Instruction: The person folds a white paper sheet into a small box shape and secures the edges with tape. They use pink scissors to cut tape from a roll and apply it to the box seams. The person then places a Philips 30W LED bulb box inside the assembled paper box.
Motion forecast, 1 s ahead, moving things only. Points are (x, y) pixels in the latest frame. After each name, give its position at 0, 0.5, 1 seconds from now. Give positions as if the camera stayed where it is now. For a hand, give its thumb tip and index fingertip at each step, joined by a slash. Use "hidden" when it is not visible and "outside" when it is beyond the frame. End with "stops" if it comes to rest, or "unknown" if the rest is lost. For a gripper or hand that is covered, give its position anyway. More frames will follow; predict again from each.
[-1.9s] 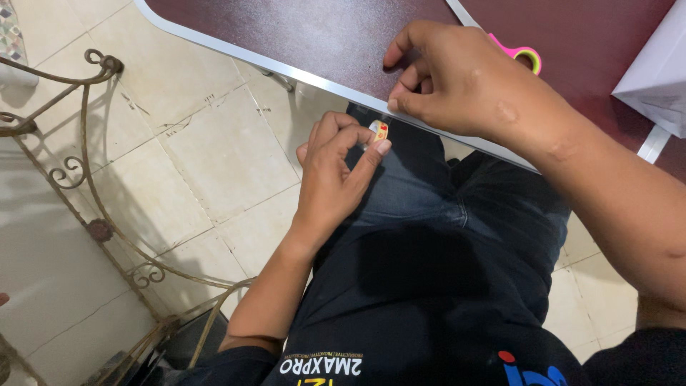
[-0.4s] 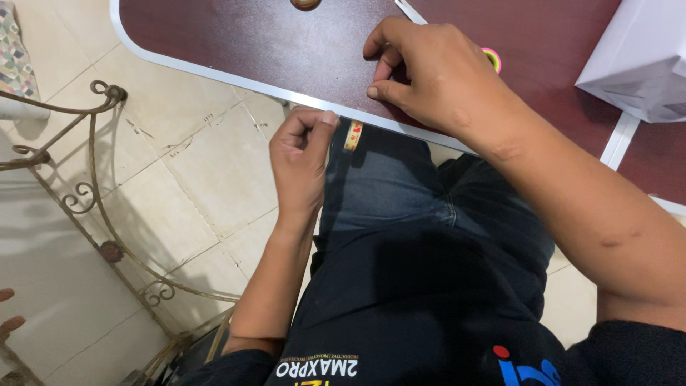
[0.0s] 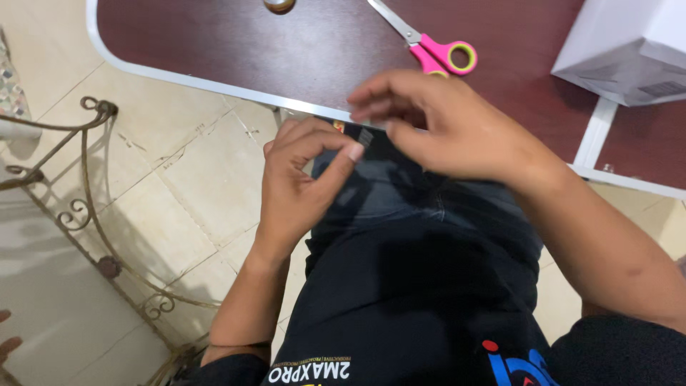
piece of clear tape: (364, 139) (466, 187) (497, 192)
left hand: (359, 149)/(355, 148) (454, 195)/(444, 189) (507, 207)/(496, 195)
right hand: (391, 124)/(361, 94) (479, 175)/(480, 144) (496, 193)/(489, 180)

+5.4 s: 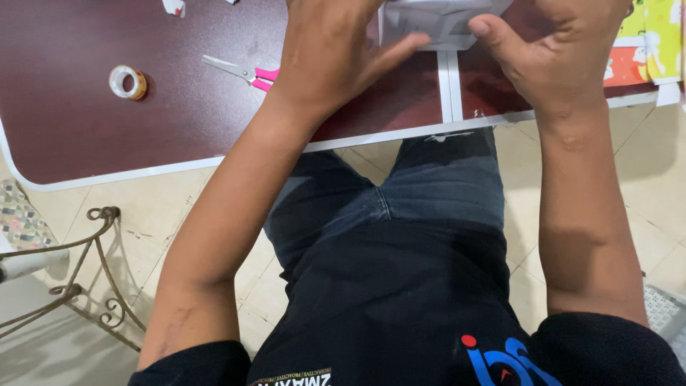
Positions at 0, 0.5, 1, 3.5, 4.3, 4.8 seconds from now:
bulb box wrapped in white paper: (437, 21) (445, 22) (440, 24) (436, 24) outside outside
right hand: (491, 38)/(509, 12) (491, 25)/(503, 3) (497, 18)/(502, 5) outside outside (429, 79)/outside

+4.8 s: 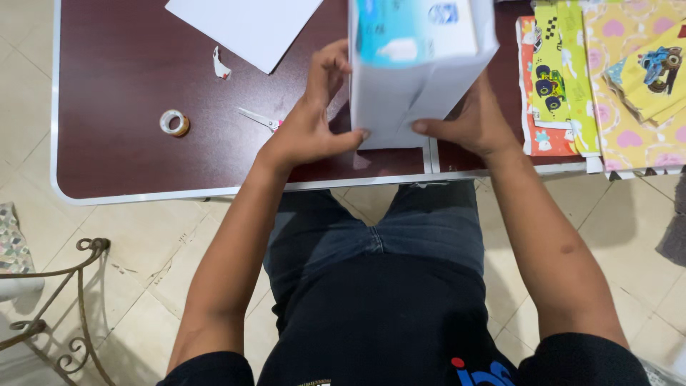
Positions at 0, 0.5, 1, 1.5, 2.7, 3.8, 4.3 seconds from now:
bulb box wrapped in white paper: (416, 66) (380, 93) (362, 96) (362, 97) (380, 76) (384, 81) (387, 79)
left hand: (364, 137)/(349, 64) (346, 177)/(314, 103) (333, 169)/(304, 112) (327, 173)/(305, 115) (312, 141)/(333, 89) (338, 160)/(347, 91) (336, 148)/(345, 82)
right hand: (414, 128)/(447, 40) (405, 153)/(441, 80) (394, 163)/(414, 109) (418, 180)/(427, 116) (454, 144)/(438, 81) (450, 146)/(441, 76) (457, 139)/(446, 76)

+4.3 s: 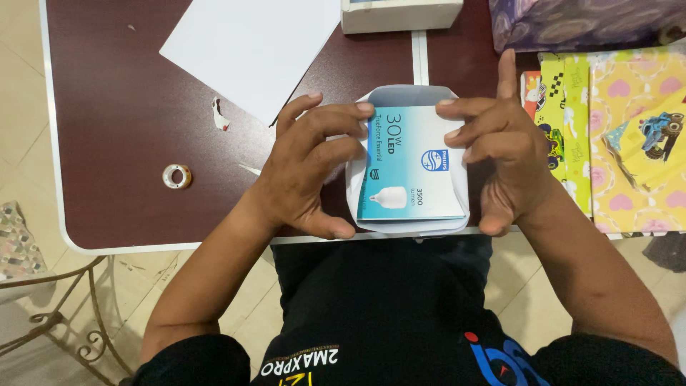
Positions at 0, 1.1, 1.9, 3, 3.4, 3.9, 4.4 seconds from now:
bulb box wrapped in white paper: (409, 162) (413, 159) (410, 157) (411, 160) (409, 160) (406, 151) (405, 148)
left hand: (353, 242)/(360, 158) (342, 226)/(364, 175) (364, 240)/(351, 187) (347, 275)/(378, 203) (368, 237)/(376, 202) (367, 211)/(380, 191) (362, 202)/(371, 195)
right hand: (491, 239)/(474, 156) (498, 225)/(459, 166) (470, 245)/(474, 179) (468, 249)/(459, 198) (447, 234)/(456, 199) (449, 209)/(456, 196) (451, 201)/(455, 195)

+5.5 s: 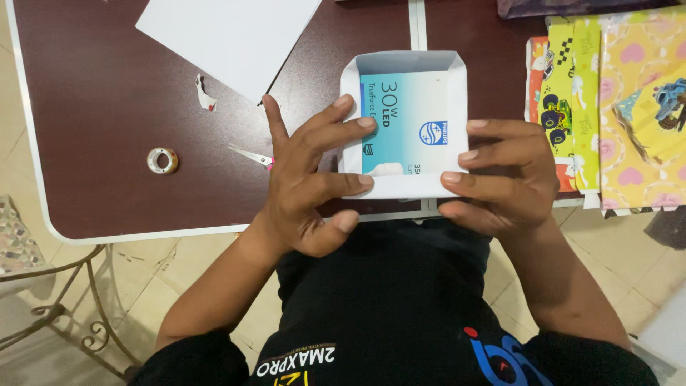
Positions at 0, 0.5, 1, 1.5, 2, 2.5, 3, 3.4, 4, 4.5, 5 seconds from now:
bulb box wrapped in white paper: (404, 127) (402, 119) (398, 120) (398, 115) (399, 115) (400, 116) (402, 112) (406, 107) (409, 114) stops
left hand: (354, 211)/(362, 193) (391, 199)/(385, 171) (373, 189)/(384, 188) (350, 200)/(333, 182) (330, 147)/(349, 118) (345, 165)/(355, 118) (366, 164)/(351, 114) (372, 157)/(357, 106) (376, 164)/(361, 113) (394, 191)/(372, 111) (387, 190)/(366, 115)
right hand: (435, 213)/(450, 181) (427, 191)/(445, 177) (425, 192)/(440, 177) (423, 189)/(437, 174) (425, 189)/(439, 171) (432, 194)/(440, 170) (435, 178)/(443, 169) (418, 195)/(403, 186) (440, 204)/(492, 160) (441, 180)/(475, 142) (442, 185)/(506, 153)

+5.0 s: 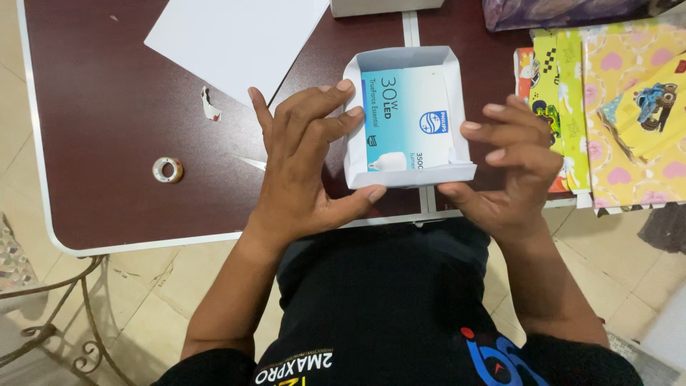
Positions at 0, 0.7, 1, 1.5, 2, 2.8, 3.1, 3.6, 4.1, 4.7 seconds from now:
bulb box wrapped in white paper: (407, 119) (409, 116) (409, 115) (410, 114) (407, 114) (406, 96) (415, 84) stops
pink scissors: (255, 164) (255, 164) (255, 164) (255, 164) (255, 164) (255, 164) (255, 164) (255, 164) (222, 174) (260, 236)
small tape roll with yellow label: (239, 242) (239, 242) (239, 242) (239, 242) (239, 242) (239, 242) (239, 242) (239, 242) (234, 226) (236, 223)
left hand: (385, 194)/(363, 120) (386, 194)/(364, 120) (386, 192)/(362, 120) (386, 194)/(362, 121) (356, 167)/(358, 121) (266, 142)/(330, 100) (220, 167)/(237, 134) (209, 241)/(208, 240) (242, 229)/(243, 231) (243, 228)/(245, 231)
right hand: (439, 188)/(500, 155) (464, 163)/(486, 144) (428, 185)/(440, 174) (403, 210)/(418, 183) (392, 233)/(411, 178) (422, 191)/(415, 151) (417, 255)/(422, 255) (280, 186)/(276, 170) (285, 171)/(295, 150) (324, 228)/(324, 236)

